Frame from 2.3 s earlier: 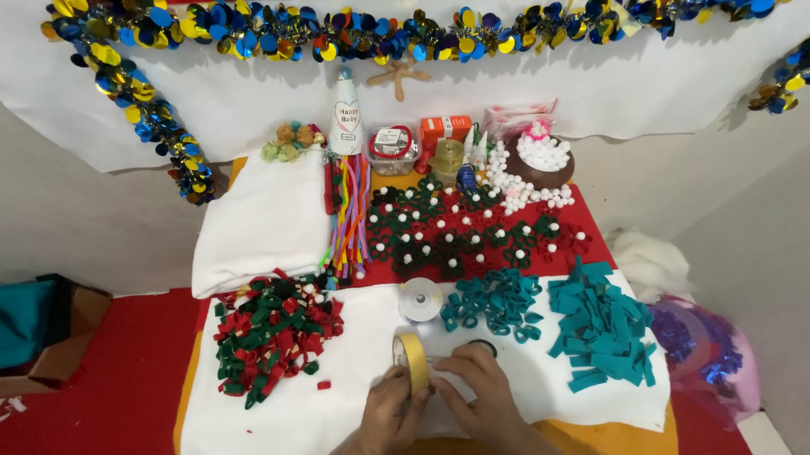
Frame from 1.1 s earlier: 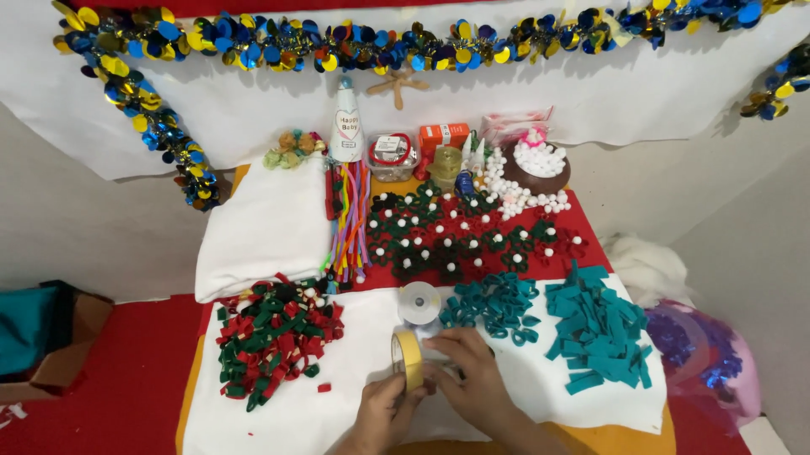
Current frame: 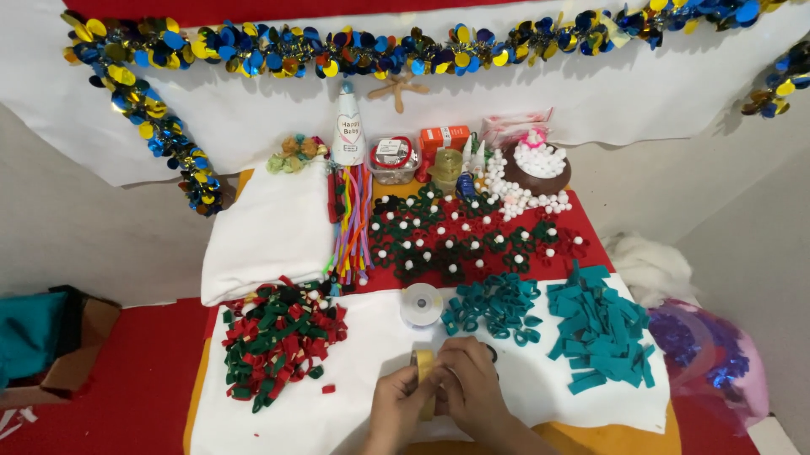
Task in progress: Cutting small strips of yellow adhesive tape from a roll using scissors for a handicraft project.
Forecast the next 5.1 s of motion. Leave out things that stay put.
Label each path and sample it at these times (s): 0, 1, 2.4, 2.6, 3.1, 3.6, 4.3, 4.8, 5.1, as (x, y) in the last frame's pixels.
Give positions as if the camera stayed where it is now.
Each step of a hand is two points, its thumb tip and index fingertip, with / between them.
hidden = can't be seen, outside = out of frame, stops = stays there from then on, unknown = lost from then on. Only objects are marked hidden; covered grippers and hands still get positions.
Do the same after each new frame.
yellow adhesive tape roll: (424, 379) (435, 379) (412, 364) stops
black-handled scissors: (487, 358) hidden (487, 366) (478, 379) (454, 366) stops
left hand: (437, 372)/(441, 382) (441, 398)/(427, 401) (402, 378)/(414, 368) (410, 374)/(410, 373) (410, 378)/(408, 371) (409, 381)/(403, 377) stops
right hand: (446, 367)/(440, 366) (452, 349)/(446, 349) (480, 400)/(505, 370) (472, 406)/(495, 388) (444, 386)/(470, 370) (445, 379)/(474, 370) stops

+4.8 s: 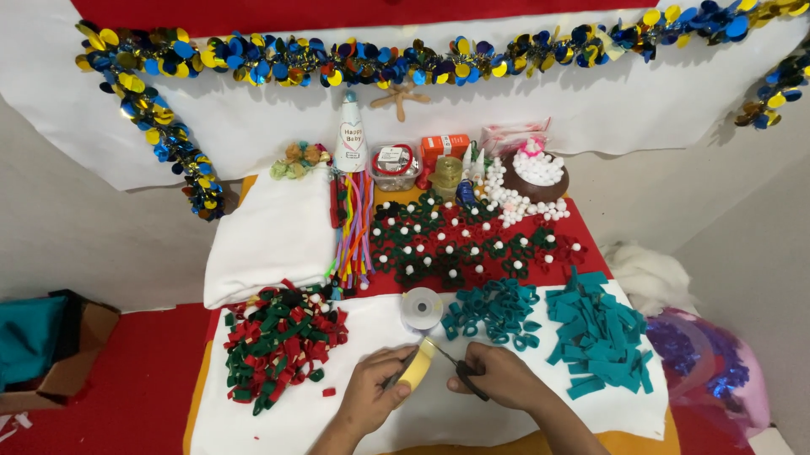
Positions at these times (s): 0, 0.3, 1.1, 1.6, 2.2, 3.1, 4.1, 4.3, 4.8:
black-handled scissors: (461, 369) (460, 368) (462, 368) (462, 366) (468, 381) (467, 385) (450, 393) stops
small yellow tape piece: hidden hidden hidden (428, 337) (432, 360) (423, 354) (429, 343) stops
left hand: (409, 382)/(404, 385) (409, 382)/(404, 386) (409, 382)/(405, 383) (408, 382)/(404, 380) (410, 355)/(411, 352) (418, 349)/(421, 349) (424, 350)/(426, 348) stops
right hand: (447, 383)/(474, 377) (449, 383)/(476, 377) (451, 387)/(477, 378) (453, 385)/(480, 377) (462, 412)/(483, 384) (461, 417)/(482, 386) (440, 398)/(454, 409) stops

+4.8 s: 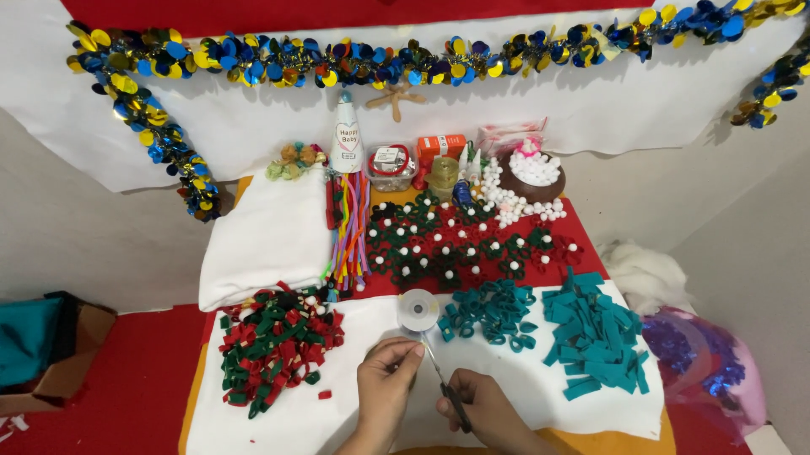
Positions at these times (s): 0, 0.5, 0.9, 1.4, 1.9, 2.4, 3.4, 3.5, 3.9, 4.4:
black-handled scissors: (447, 389) (469, 369) (463, 370) (461, 369) (460, 367) (453, 374) (463, 378) (470, 383) (460, 394) (456, 401)
small yellow tape piece: (423, 341) (399, 328) (398, 321) (397, 317) (395, 315) hidden hidden hidden hidden hidden
left hand: (421, 348)/(423, 346) (395, 334)/(400, 328) (397, 320)/(397, 320) (401, 317)/(396, 319) (394, 314)/(384, 307) (434, 356)/(429, 352) (407, 344)/(419, 335) (403, 348)/(417, 336) (405, 374)/(423, 354) (409, 366)/(417, 346)
right hand: (433, 397)/(449, 403) (450, 380)/(477, 359) (445, 388)/(476, 360) (446, 388)/(476, 359) (444, 386)/(475, 357) (446, 393)/(464, 362) (464, 407)/(467, 361) (484, 416)/(482, 357) (477, 376)/(473, 363) (470, 380)/(464, 376)

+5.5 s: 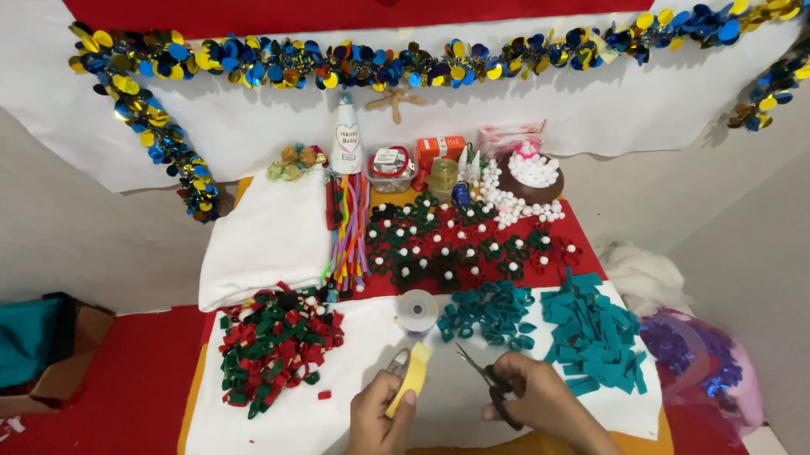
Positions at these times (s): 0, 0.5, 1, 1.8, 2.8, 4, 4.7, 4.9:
yellow adhesive tape roll: (409, 378) (422, 387) (423, 386) (423, 384) (420, 383) (400, 379) stops
black-handled scissors: (491, 383) (470, 401) (469, 401) (468, 399) (467, 397) (462, 409) (457, 405) (457, 405)
small yellow tape piece: hidden hidden hidden hidden hidden (432, 388) (431, 356) (432, 359)
left hand: (409, 389)/(404, 404) (428, 396)/(420, 406) (432, 396)/(423, 403) (431, 395)/(422, 398) (423, 396)/(414, 404) (430, 379)/(430, 379) (422, 369)/(426, 357) (424, 371)/(429, 359)
right hand: (480, 417)/(495, 385) (456, 419)/(471, 413) (454, 414)/(471, 412) (455, 414)/(476, 411) (457, 419)/(473, 408) (456, 450)/(474, 416) (445, 423)/(456, 422) (448, 421)/(460, 421)

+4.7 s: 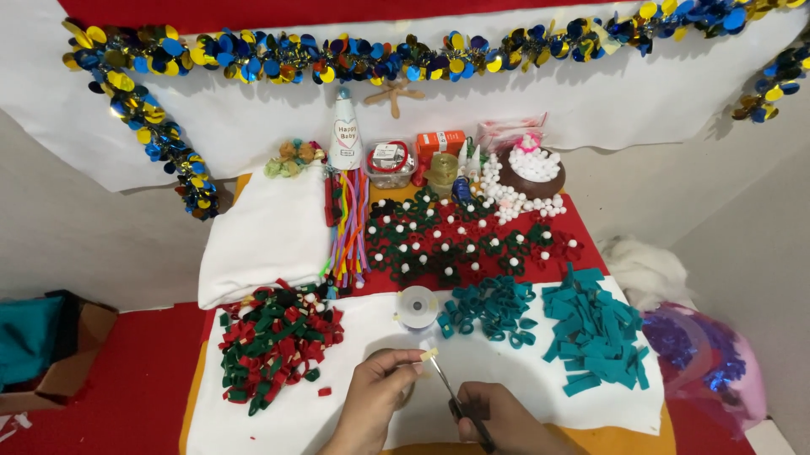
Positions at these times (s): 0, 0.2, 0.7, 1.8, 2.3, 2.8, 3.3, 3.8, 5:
black-handled scissors: (456, 403) (456, 403) (458, 401) (470, 377) (461, 385) (476, 375) (471, 397) stops
small yellow tape piece: (429, 354) (431, 357) (433, 355) hidden hidden (391, 310) (440, 359) (440, 363) (431, 327)
left hand: (420, 366)/(424, 355) (422, 369)/(428, 357) (426, 370)/(430, 357) (425, 372)/(413, 348) (423, 373)/(414, 337) (386, 353)/(391, 309) (425, 380)/(441, 358) (431, 386)/(442, 364) (408, 355)/(418, 318)
right hand: (444, 421)/(455, 420) (447, 419)/(459, 419) (446, 415)/(462, 415) (484, 394)/(485, 377) (476, 402)/(473, 378) (486, 392)/(482, 368) (466, 362)/(461, 360) (444, 364)/(443, 369) (440, 331)/(431, 328)

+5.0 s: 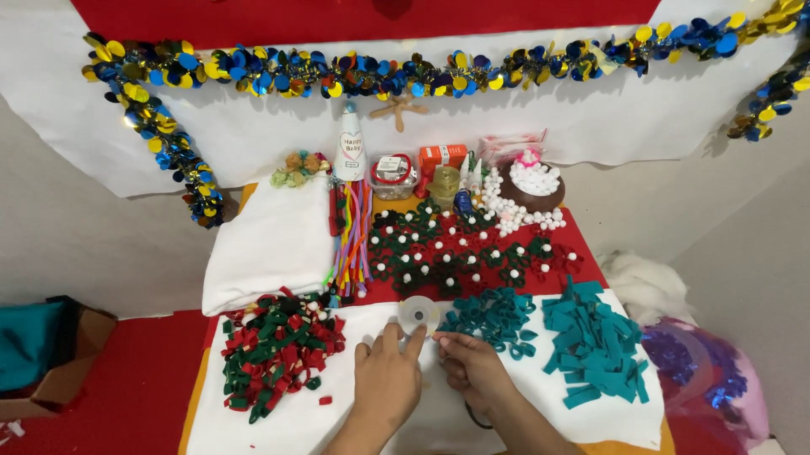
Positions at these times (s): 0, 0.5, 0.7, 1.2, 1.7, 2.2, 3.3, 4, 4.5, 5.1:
black-handled scissors: (475, 407) (475, 407) (475, 407) (475, 407) (475, 407) (475, 407) hidden (469, 388) (474, 385) (462, 400)
left hand: (411, 363)/(422, 326) (416, 360)/(416, 338) (413, 363)/(419, 334) (415, 362)/(429, 332) (416, 363)/(428, 331) (394, 353)/(411, 320) (422, 369)/(425, 336) (415, 357)/(417, 359) (421, 355)/(422, 354) (436, 361)/(436, 367)
right hand: (443, 339)/(434, 336) (449, 340)/(442, 343) (445, 343)/(433, 338) (444, 345)/(434, 339) (448, 354)/(436, 348) (440, 352)/(435, 357) (443, 359)/(444, 365) (467, 404)/(483, 392) (481, 401)/(492, 389) (456, 408)/(458, 414)

